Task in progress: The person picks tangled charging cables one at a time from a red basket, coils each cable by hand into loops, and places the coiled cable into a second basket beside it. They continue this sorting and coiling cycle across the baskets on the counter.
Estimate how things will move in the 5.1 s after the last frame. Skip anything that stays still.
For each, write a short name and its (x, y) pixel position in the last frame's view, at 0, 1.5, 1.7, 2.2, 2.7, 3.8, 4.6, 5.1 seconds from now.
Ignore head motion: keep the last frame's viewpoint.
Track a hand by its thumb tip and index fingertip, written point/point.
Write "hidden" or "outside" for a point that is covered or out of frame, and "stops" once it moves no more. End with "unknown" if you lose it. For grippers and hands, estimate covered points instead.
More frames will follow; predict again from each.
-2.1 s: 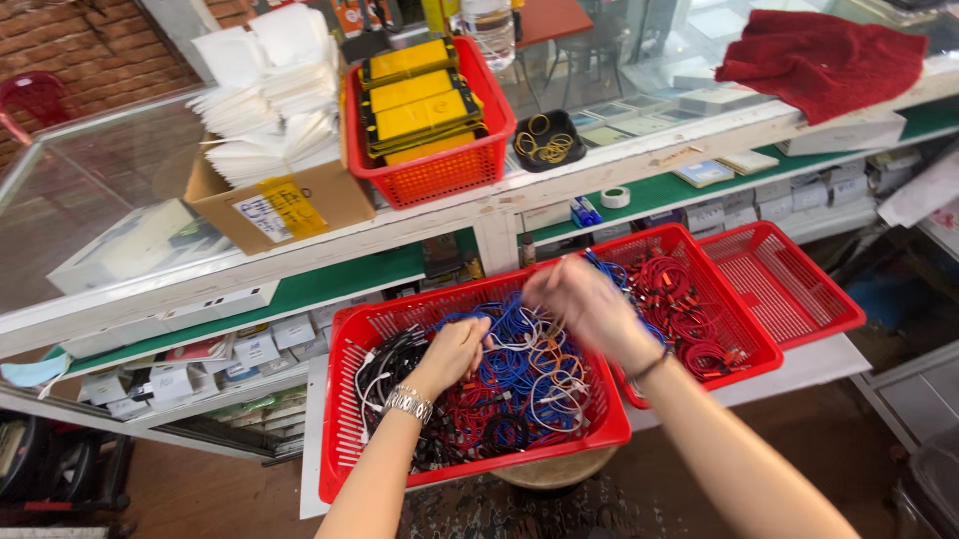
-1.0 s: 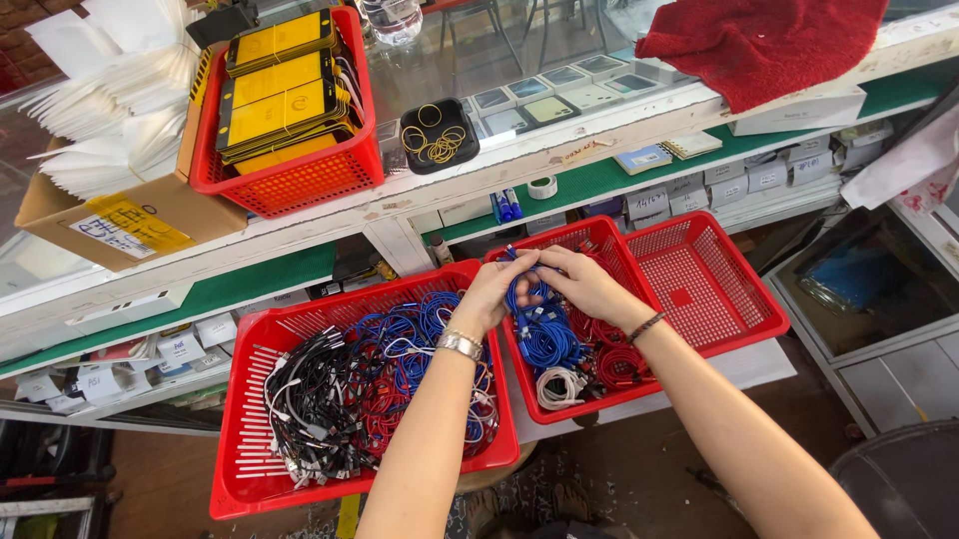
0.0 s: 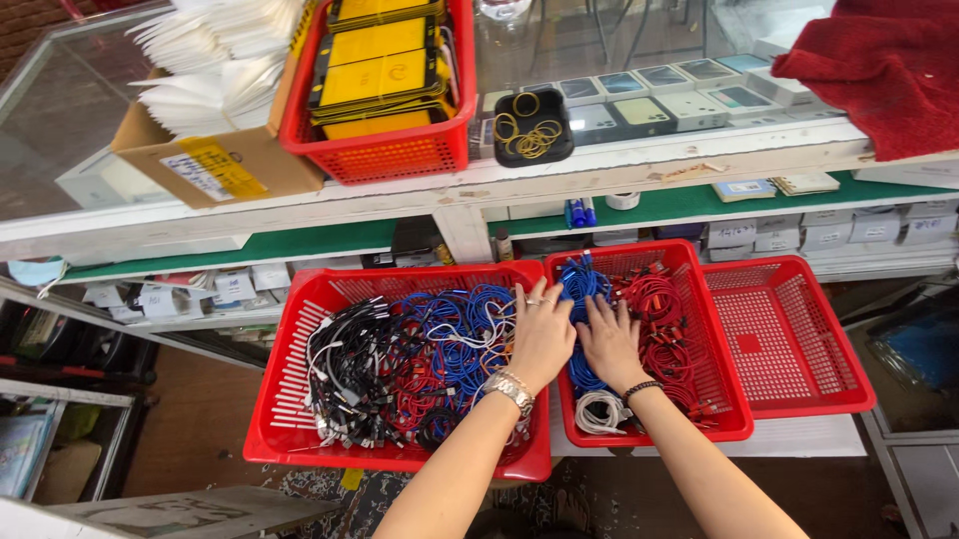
black charging cable: hidden (465, 304) (464, 282) (384, 310) (412, 271) (421, 271) (466, 288) (485, 291)
left hand: (569, 324)/(565, 306) (448, 317)/(436, 300) (460, 326)/(461, 326) (341, 299)/(363, 293) (382, 238)/(391, 238) (367, 263)/(369, 244) (452, 284)/(464, 292) (474, 276)/(476, 290)
right hand: (579, 325)/(591, 295) (490, 330)/(501, 324) (482, 278)/(481, 265) (428, 306)/(432, 273) (414, 316)/(417, 293) (490, 288)/(485, 297) (478, 303)/(484, 299) (505, 307)/(503, 302)

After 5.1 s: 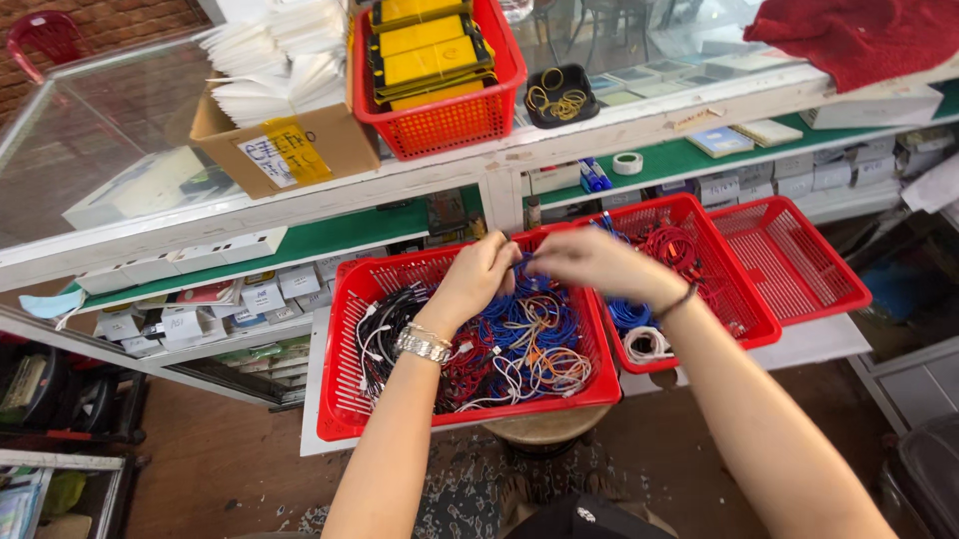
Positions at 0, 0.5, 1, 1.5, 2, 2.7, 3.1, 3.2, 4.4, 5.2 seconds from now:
black charging cable: (521, 260) (538, 212) (552, 245) (519, 252) (522, 273) (539, 279) (572, 290) (577, 290) (625, 288) (636, 348)
left hand: (510, 247)/(511, 262) (502, 183)/(517, 170) (517, 223)/(543, 229) (494, 226)/(519, 241) (527, 257)/(528, 277) (530, 285)/(532, 274) (562, 286)/(568, 275) (567, 288)/(569, 276) (595, 289)/(600, 286) (480, 301)/(461, 277)
right hand: (544, 270)/(537, 271) (573, 274)/(552, 284) (569, 261)/(564, 279) (559, 238)/(546, 245) (538, 265)/(537, 244) (565, 279)/(560, 268) (592, 279)/(578, 275) (598, 281)/(584, 277) (635, 286)/(637, 268) (596, 305)/(593, 288)

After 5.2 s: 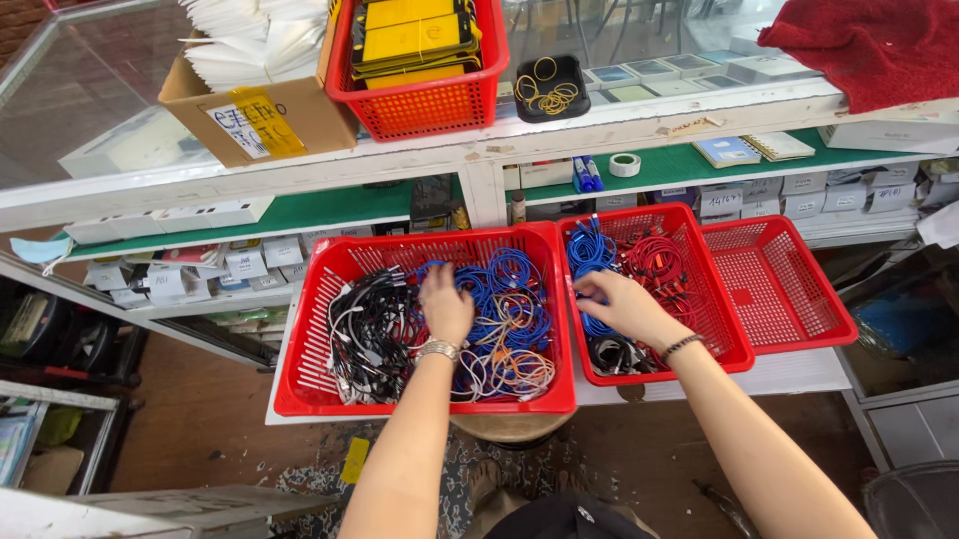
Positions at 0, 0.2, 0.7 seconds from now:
blue charging cable: (511, 271) (511, 271) (490, 259)
left hand: (464, 287)/(448, 262) (490, 296)/(483, 285) (481, 238)/(487, 239)
right hand: (577, 306)/(577, 288) (518, 288)/(514, 278) (501, 260)/(491, 255)

